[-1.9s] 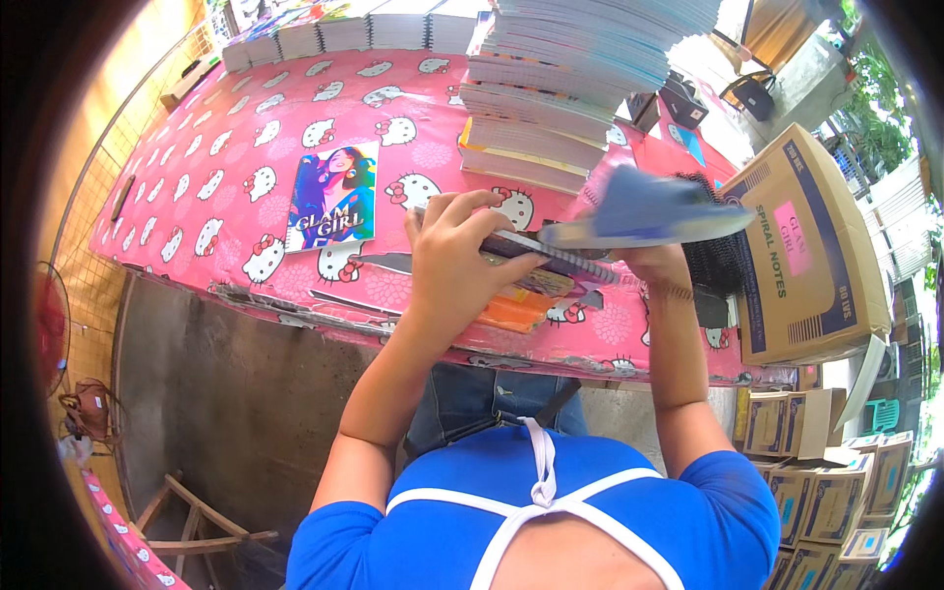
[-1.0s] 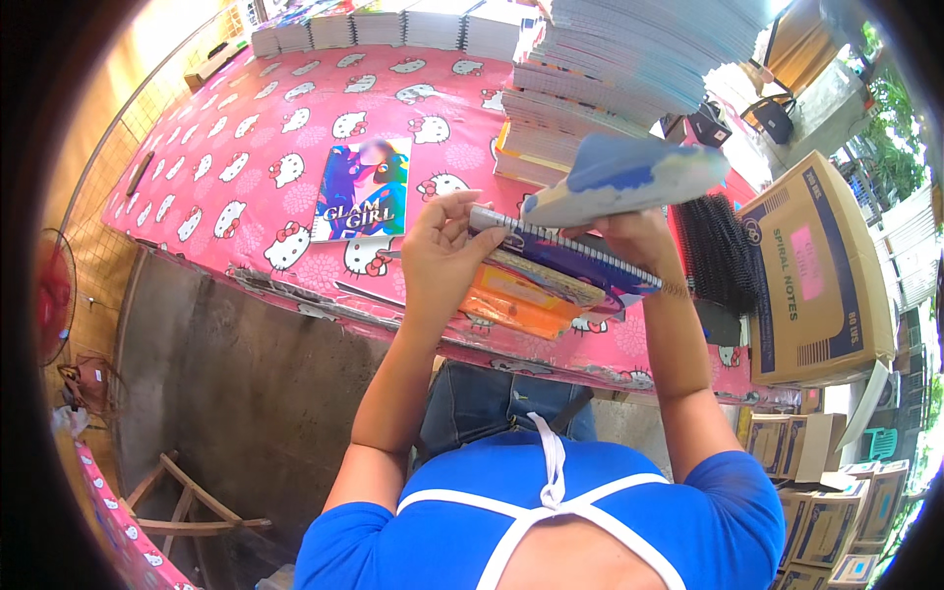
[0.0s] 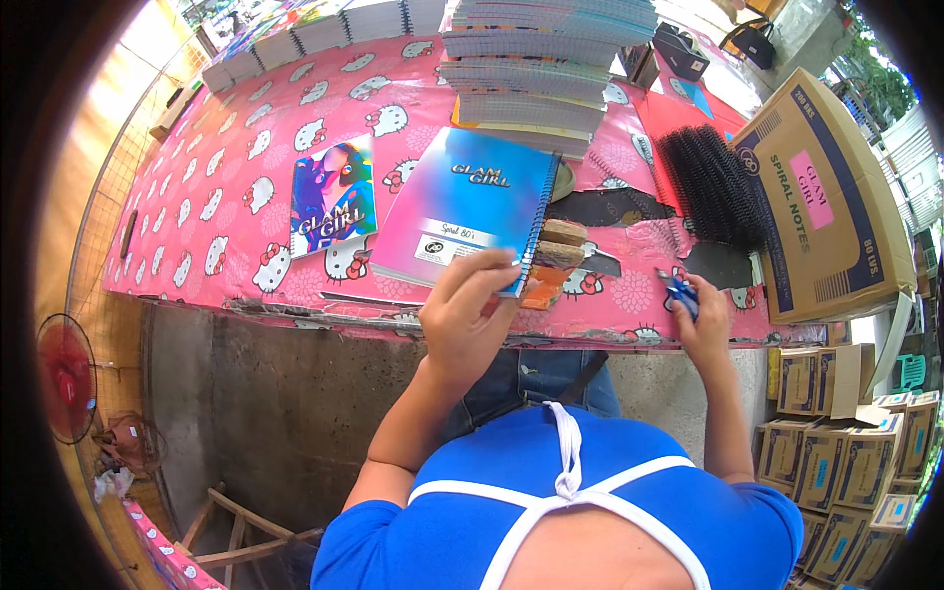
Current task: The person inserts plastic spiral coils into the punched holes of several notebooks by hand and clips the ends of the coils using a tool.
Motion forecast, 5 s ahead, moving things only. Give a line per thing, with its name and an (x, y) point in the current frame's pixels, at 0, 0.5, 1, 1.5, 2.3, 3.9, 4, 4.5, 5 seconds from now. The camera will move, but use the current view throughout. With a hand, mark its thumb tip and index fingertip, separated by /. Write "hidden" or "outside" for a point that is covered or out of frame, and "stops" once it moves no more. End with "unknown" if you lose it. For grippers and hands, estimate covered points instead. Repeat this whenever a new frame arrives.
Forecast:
blue camouflage slipper: (561, 180) (561, 180) (561, 180) (561, 180) (561, 180) (561, 180) (561, 180) (561, 180) (509, 165)
blue-handled cutting pliers: (679, 292) (562, 326) (658, 288) stops
Glam Girl notebook: (469, 209) (475, 215) (252, 226) (327, 211) stops
Glam Girl notebook: hidden hidden hidden outside outside (508, 225) stops
black plastic spiral coil: (540, 218) (548, 228) (264, 205) (366, 196) hidden hidden hidden hidden hidden
black plastic spiral coil: hidden hidden hidden hidden hidden (636, 216) (644, 228) (632, 246) (605, 245)
left hand: (515, 287)/(518, 272) (503, 270)/(504, 264) (219, 141)/(200, 147) (344, 133)/(338, 131) outside (584, 239)/(567, 224) (586, 242)/(566, 228) (578, 245)/(558, 228) (583, 247)/(559, 221)
right hand: (669, 310)/(681, 282) (590, 318)/(555, 318) (655, 217)/(672, 181) outside (566, 57)/(512, 21) (633, 253)/(630, 223) (634, 243)/(633, 216) (627, 248)/(630, 236) (557, 196)/(551, 164)

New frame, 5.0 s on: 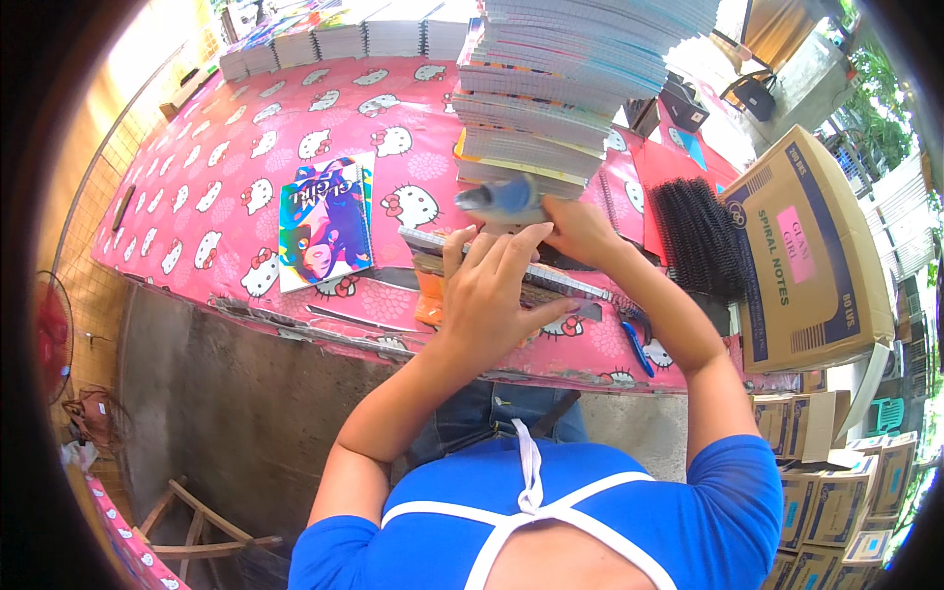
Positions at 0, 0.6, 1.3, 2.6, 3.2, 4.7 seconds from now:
blue camouflage slipper: (504, 201) (634, 218) (580, 186) hidden (545, 217) (545, 217)
blue-handled cutting pliers: (634, 336) (634, 336) (634, 336) (609, 347) (589, 320) (634, 333)
Glam Girl notebook: (501, 268) (513, 266) (521, 262) (463, 253) (423, 208) (323, 221)
black plastic spiral coil: (590, 291) (584, 279) (549, 262) (533, 264) (416, 202) hidden
left hand: (569, 291)/(548, 264) (546, 283)/(521, 244) (484, 255)/(442, 209) (508, 320)/(515, 305) (378, 256)/(355, 272) (471, 237)/(455, 160)
right hand: (547, 236)/(545, 203) (605, 258)/(603, 226) (543, 239)/(541, 193) (605, 360)/(612, 324) (595, 347)/(591, 324) (577, 309)/(584, 291)

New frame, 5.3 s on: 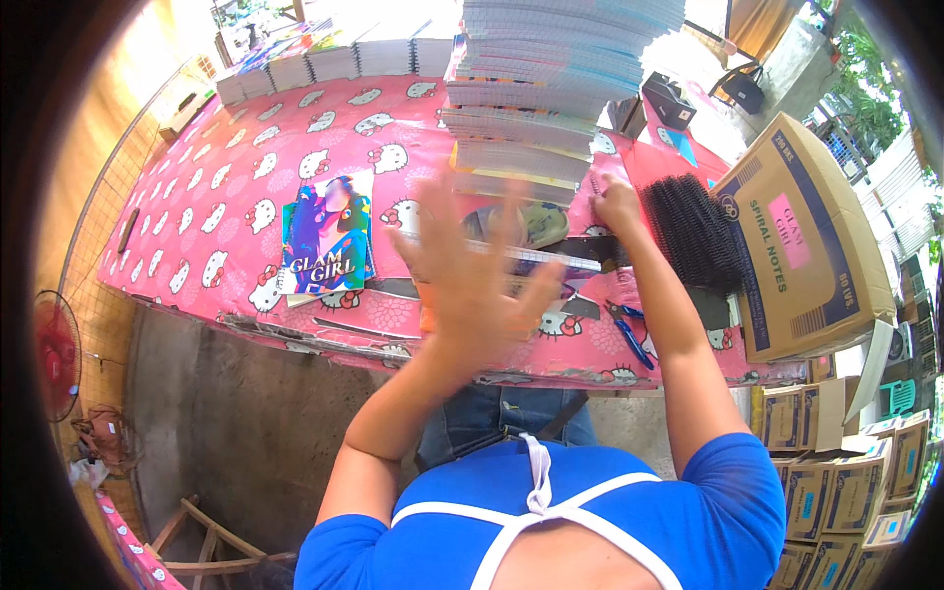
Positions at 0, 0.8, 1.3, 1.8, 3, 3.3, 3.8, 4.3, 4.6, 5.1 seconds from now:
blue camouflage slipper: (525, 224) (525, 224) (525, 224) (608, 242) (480, 207) (484, 217) (506, 231) stops
blue-handled cutting pliers: (627, 327) (627, 327) (627, 327) (627, 327) (627, 327) (627, 327) (604, 330) (527, 351) (591, 314) (626, 327)
Glam Girl notebook: (509, 263) (483, 266) (472, 270) (486, 268) (504, 261) (511, 259) (427, 244) (456, 258) (397, 231) (316, 254)
black plastic spiral coil: (608, 192) (593, 271) (592, 283) (595, 282) (515, 252) (509, 251) (483, 258) (513, 273) (384, 213) (356, 246)
left hand: (526, 249)/(484, 179) (567, 275)/(563, 259) (559, 289)/(544, 273) (558, 284)/(535, 264) (457, 255)/(420, 228) (437, 249)/(421, 230) (482, 328)/(488, 305) (497, 328)/(501, 317) (345, 252)/(335, 247) (361, 206)/(328, 176)
right hand: (601, 188)/(606, 175) (595, 285)/(590, 265) (575, 249)/(563, 236) (604, 253)/(596, 221) (526, 231)/(508, 194) (525, 231)/(513, 188) (608, 347)/(618, 317) (552, 364)/(545, 332) (595, 337)/(593, 313) (619, 16)/outside

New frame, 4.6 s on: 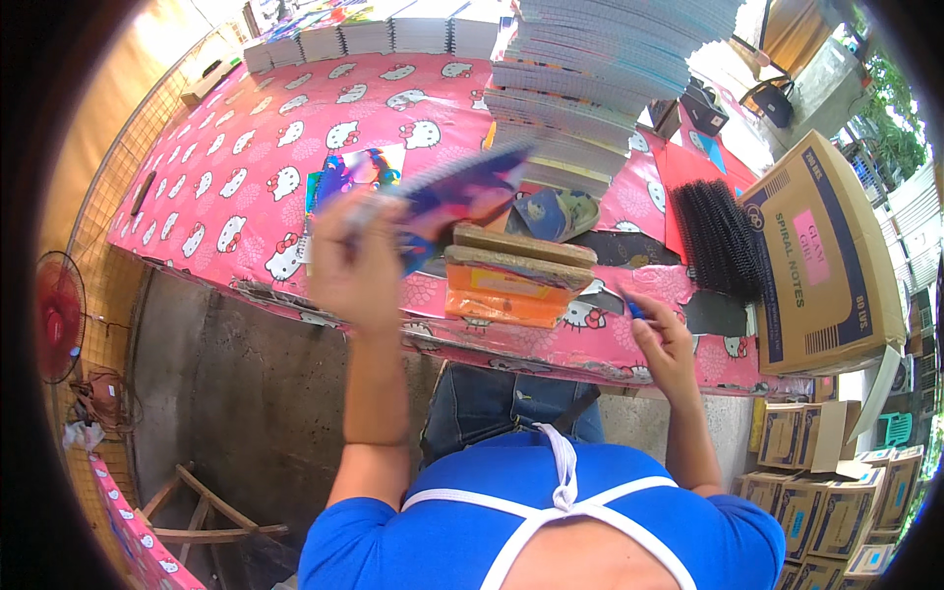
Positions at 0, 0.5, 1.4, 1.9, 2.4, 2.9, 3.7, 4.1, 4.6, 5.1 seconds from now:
blue-handled cutting pliers: (631, 307) (655, 324) stops
Glam Girl notebook: (443, 199) (341, 216) stops
Glam Girl notebook: hidden hidden outside outside (547, 63) (537, 253) (522, 242) (515, 246) stops
black plastic spiral coil: (443, 174) (393, 215) hidden hidden hidden hidden (386, 213) stops
left hand: (387, 213)/(378, 206) (397, 172)/(365, 139) (483, 2)/(509, 10) outside (484, 40)/(487, 33) (483, 229)/(418, 164) (595, 256)/(583, 198) (592, 261)/(591, 249) (597, 265)/(590, 244) (591, 281)/(581, 261)
right hand: (625, 331)/(624, 307) (689, 18)/outside outside outside (637, 161)/(636, 109) (586, 304)/(604, 261) (675, 202)/(673, 199) (635, 281)/(636, 253) (633, 279)/(629, 262) (589, 221)/(578, 193)

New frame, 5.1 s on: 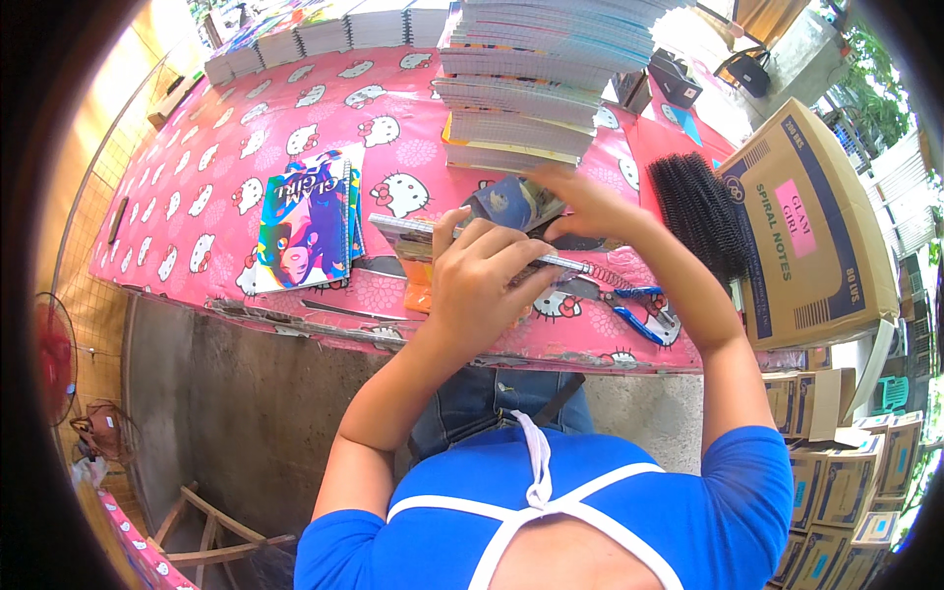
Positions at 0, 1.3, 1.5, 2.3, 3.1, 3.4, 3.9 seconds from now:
blue camouflage slipper: (513, 204) (504, 190) (491, 185) (494, 204) stops
blue-handled cutting pliers: (633, 308) (633, 308) (633, 308) (626, 299) (539, 327) (519, 338) (629, 306)
Glam Girl notebook: (472, 248) (514, 246) (505, 241) (411, 207) (451, 232) (447, 229) (311, 226)
black plastic spiral coil: (597, 273) (519, 232) (522, 234) (499, 215) (517, 246) (516, 242) (265, 230)
left hand: (553, 273)/(540, 253) (472, 237)/(433, 209) (451, 232)/(415, 196) (463, 310)/(470, 302) (488, 300)/(491, 287) (479, 291)/(477, 291) (261, 254)/(247, 266)
right hand: (553, 207)/(539, 179) (537, 218)/(519, 181) (525, 212)/(505, 169) (618, 315)/(628, 285) (537, 339)/(540, 302) (544, 326)/(525, 326) (626, 190)/(647, 155)

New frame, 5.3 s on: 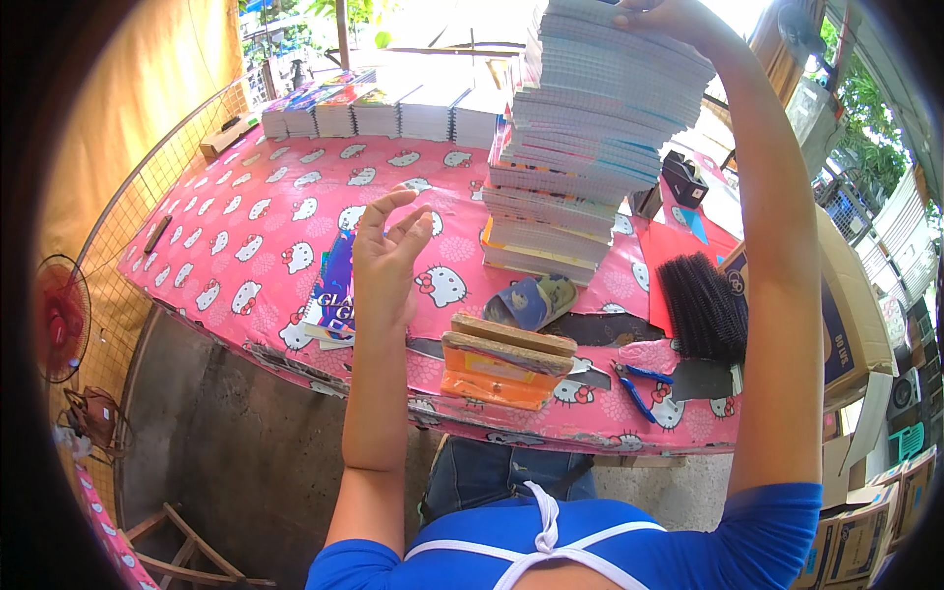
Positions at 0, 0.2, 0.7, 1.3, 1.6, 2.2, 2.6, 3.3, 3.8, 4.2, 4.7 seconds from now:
Glam Girl notebook: (612, 12) (610, 15) (581, 5) (581, 6) (536, 132) (544, 327) (519, 335) stops
left hand: (427, 219)/(409, 195) (426, 222)/(408, 198) (421, 224)/(405, 200) (421, 220)/(410, 198) (432, 185)/(459, 177) (492, 306)/(475, 251) (388, 314)/(371, 265) (266, 418)/(228, 346) (300, 394)/(285, 343) (350, 379)/(345, 346) (377, 373)/(375, 350)
right hand: (618, 10)/outside (614, 18)/(602, 6) (596, 28)/(598, 19) (612, 17)/(602, 1) (573, 184)/(548, 144) (581, 375)/(586, 350) (648, 323)/(657, 303) (700, 285)/(714, 281) (701, 282)/(715, 281) (702, 281)/(715, 281) (720, 263)/(717, 248)

